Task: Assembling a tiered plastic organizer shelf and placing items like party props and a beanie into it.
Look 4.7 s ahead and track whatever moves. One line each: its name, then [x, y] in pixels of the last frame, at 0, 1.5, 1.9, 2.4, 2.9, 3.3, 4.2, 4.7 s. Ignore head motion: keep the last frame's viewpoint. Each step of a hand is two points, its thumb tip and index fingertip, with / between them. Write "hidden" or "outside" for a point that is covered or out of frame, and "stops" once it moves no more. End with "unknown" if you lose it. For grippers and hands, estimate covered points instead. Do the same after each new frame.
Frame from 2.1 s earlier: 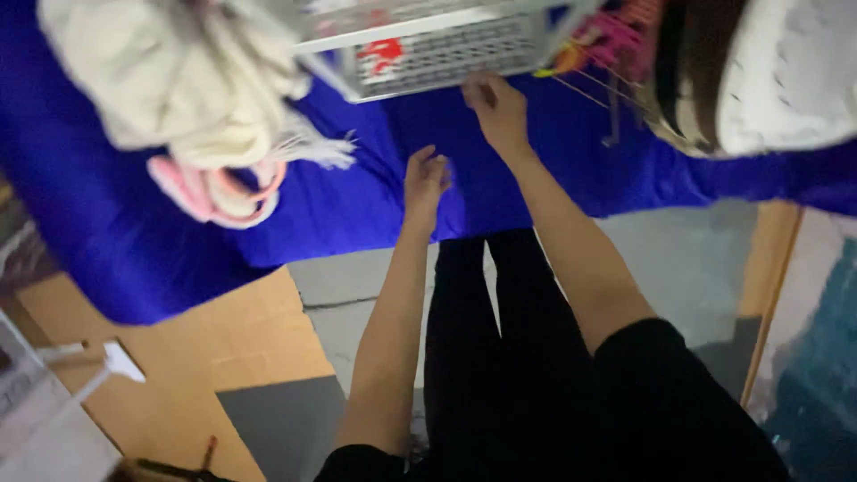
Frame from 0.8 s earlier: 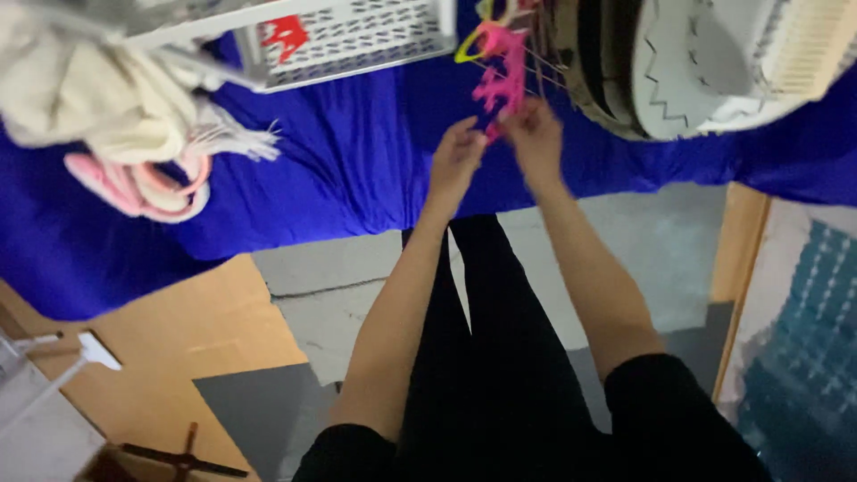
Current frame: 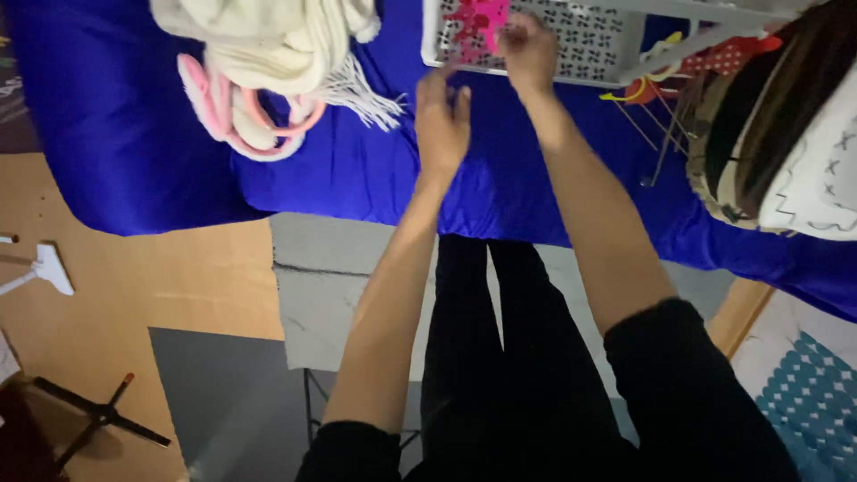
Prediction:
pink cutout prop on a stick: [482, 23] [414, 11] stops
yellow glasses prop on a stick: [640, 88] [640, 88] [635, 137] [583, 140] outside outside stops
white glasses prop on a stick: hidden [643, 36] [643, 36] [643, 36] [643, 36] [643, 36] [643, 36] [598, 44]
left hand: [461, 87]/[443, 63] [540, 169]/[541, 158] [543, 166]/[545, 155] [500, 152]/[505, 146] [429, 119]/[435, 112] [422, 107]/[430, 101] [459, 109]/[465, 104] [475, 120]/[480, 116]
right hand: [497, 31]/[498, 21] [607, 140]/[610, 136] [632, 201]/[636, 194] [571, 189]/[575, 183] [496, 21]/[495, 22] [490, 22]/[479, 21] [602, 110]/[606, 103] [603, 114]/[609, 109]

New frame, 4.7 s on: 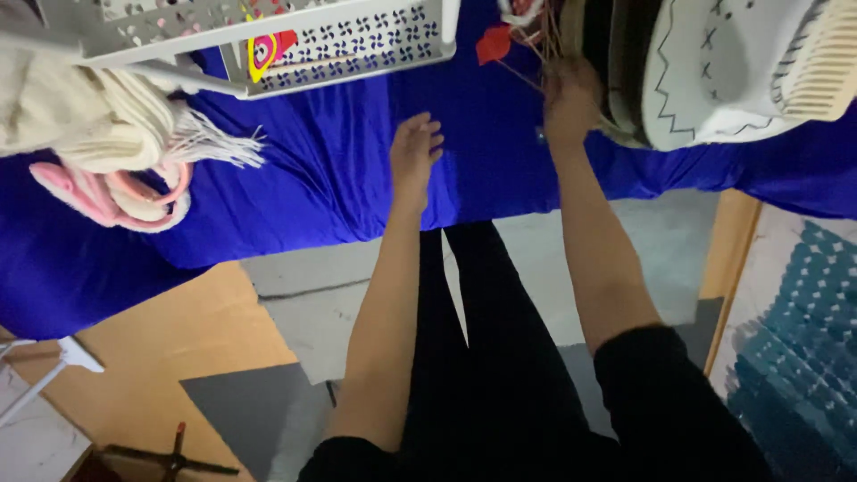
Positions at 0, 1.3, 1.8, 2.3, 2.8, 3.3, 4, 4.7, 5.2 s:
red lips prop on a stick: [493, 44] [493, 44] [493, 44] [493, 44] [428, 48] [208, 30] [112, 40] stops
dark red smiling mouth prop on a stick: [567, 13] [567, 13] [567, 13] [567, 13] [567, 13] [567, 13] [567, 13] [449, 70] hidden
left hand: [425, 123]/[430, 116] [287, 125]/[305, 113] [315, 119]/[327, 110] [345, 117]/[361, 110] [356, 123]/[369, 114] [281, 130]/[297, 118] [302, 126]/[319, 115] [336, 125]/[351, 116] [254, 144]/[268, 134]
right hand: [556, 75]/[560, 68] outside [281, 23]/outside [482, 74]/[484, 65] [470, 100]/[470, 96] [325, 15]/[327, 11] [393, 58]/[391, 48] [441, 122]/[442, 117] outside

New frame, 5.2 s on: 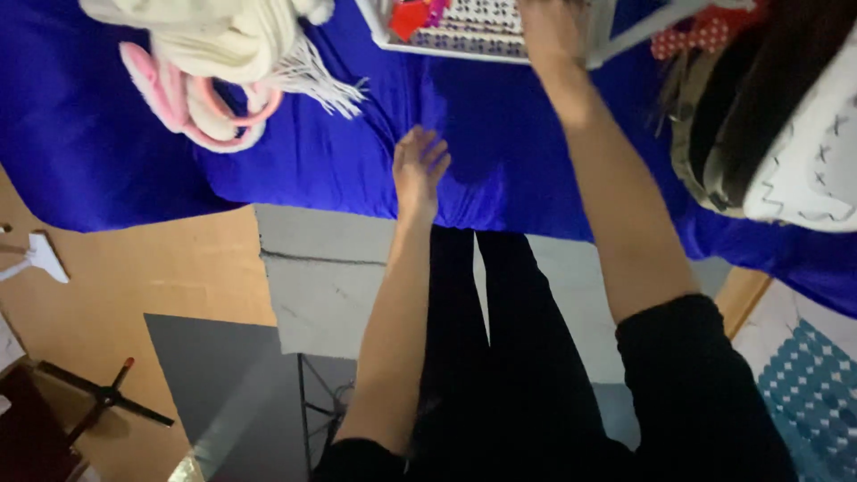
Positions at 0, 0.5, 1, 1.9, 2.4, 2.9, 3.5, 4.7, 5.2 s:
red polka-dot bow tie prop: [690, 37] [690, 37] [701, 45] [722, 58] [404, 17] [385, 2] outside stops
left hand: [410, 137]/[419, 129] [421, 136]/[430, 131] [485, 129]/[491, 123] [504, 134]/[510, 131] [432, 134]/[435, 125] [422, 139]/[428, 131] [491, 128]/[498, 122] [424, 96]/[421, 98] [397, 90]/[388, 84]
right hand: [523, 7]/[523, 0] [503, 6]/[508, 12] [632, 90]/[640, 81] [650, 101]/[649, 100] [463, 32]/[464, 21] [457, 3]/[462, 1] [615, 70]/[626, 67] [487, 135]/[488, 114] outside

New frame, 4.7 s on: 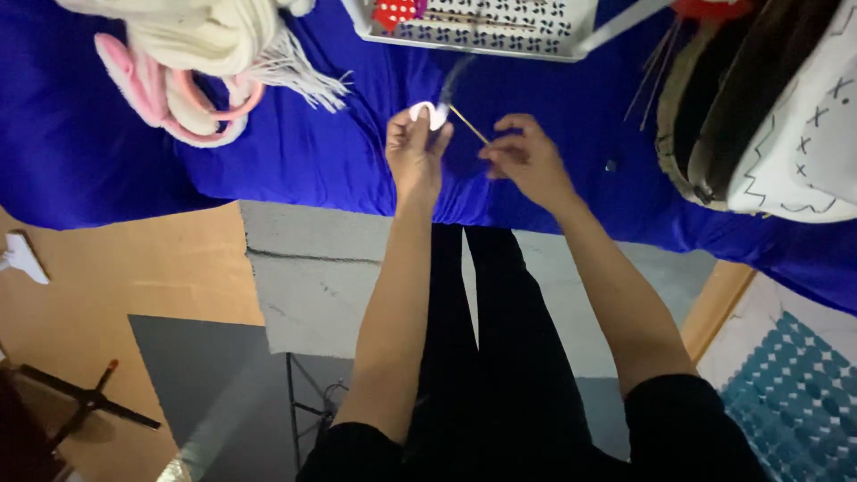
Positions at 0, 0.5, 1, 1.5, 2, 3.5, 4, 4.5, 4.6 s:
left hand: [427, 113]/[423, 114] [399, 106]/[390, 99] [408, 115]/[405, 107] [456, 125]/[454, 115] [465, 129]/[464, 120] [450, 120]/[455, 112] [437, 120]/[443, 113] stops
right hand: [492, 153]/[493, 132] outside outside [636, 75]/[638, 65] [602, 70]/[602, 72] [510, 34]/[503, 21] outside outside outside

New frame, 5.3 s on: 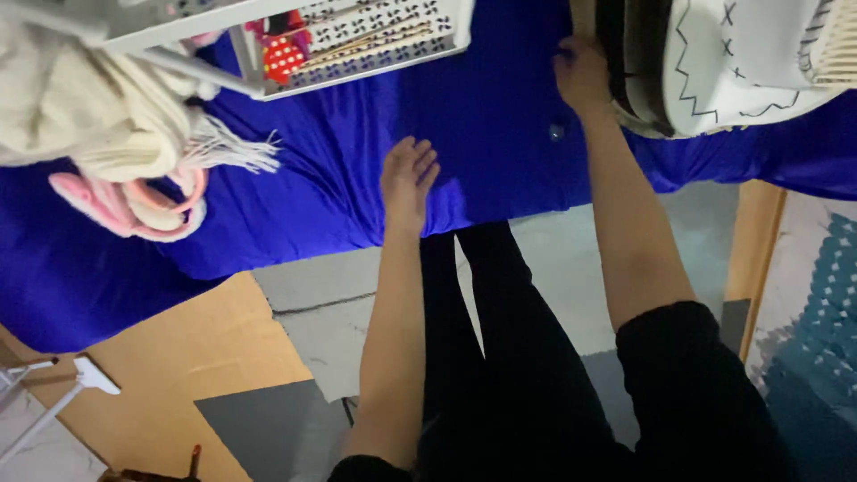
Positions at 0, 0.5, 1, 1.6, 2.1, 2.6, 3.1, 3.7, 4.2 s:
red hat prop with white stripe: hidden hidden hidden outside outside [318, 3] stops
left hand: [408, 149]/[411, 139] [416, 143]/[420, 134] [414, 138]/[419, 128] [352, 155]/[359, 148] [353, 156]/[361, 148] [356, 155]/[364, 145] [354, 152]/[364, 144] [366, 156]/[372, 146] [330, 214]/[333, 203]
right hand: [559, 51]/[562, 33] [547, 37]/[555, 2] [540, 132]/[534, 130] outside outside outside [347, 26]/outside [410, 119]/[398, 109] [442, 127]/[428, 121]

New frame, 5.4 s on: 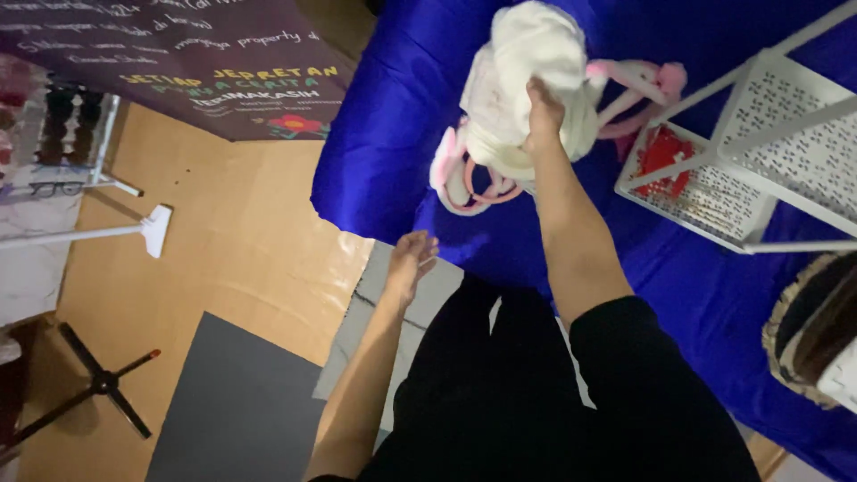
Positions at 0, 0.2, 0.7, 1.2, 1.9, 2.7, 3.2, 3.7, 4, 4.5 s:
fluffy white beanie: [536, 56] [517, 89] [559, 250] [571, 316] [437, 391] [427, 393] [446, 416] [428, 416] [429, 421] [428, 376]
left hand: [423, 235]/[429, 231] [421, 214]/[427, 217] [497, 230]/[494, 208] [492, 292]/[516, 268] [399, 363]/[407, 326] [416, 367]/[400, 340] [400, 398]/[402, 354] [379, 416]/[380, 370] [396, 402]/[397, 360] [430, 368]/[404, 342]
right hand: [528, 82]/[529, 74] [533, 110]/[532, 92] [610, 201]/[609, 157] [601, 247]/[608, 210] [473, 368]/[460, 323] [460, 373]/[434, 358] [455, 384]/[427, 331] [449, 379]/[426, 341] [445, 339]/[426, 309] [406, 278]/[389, 255]

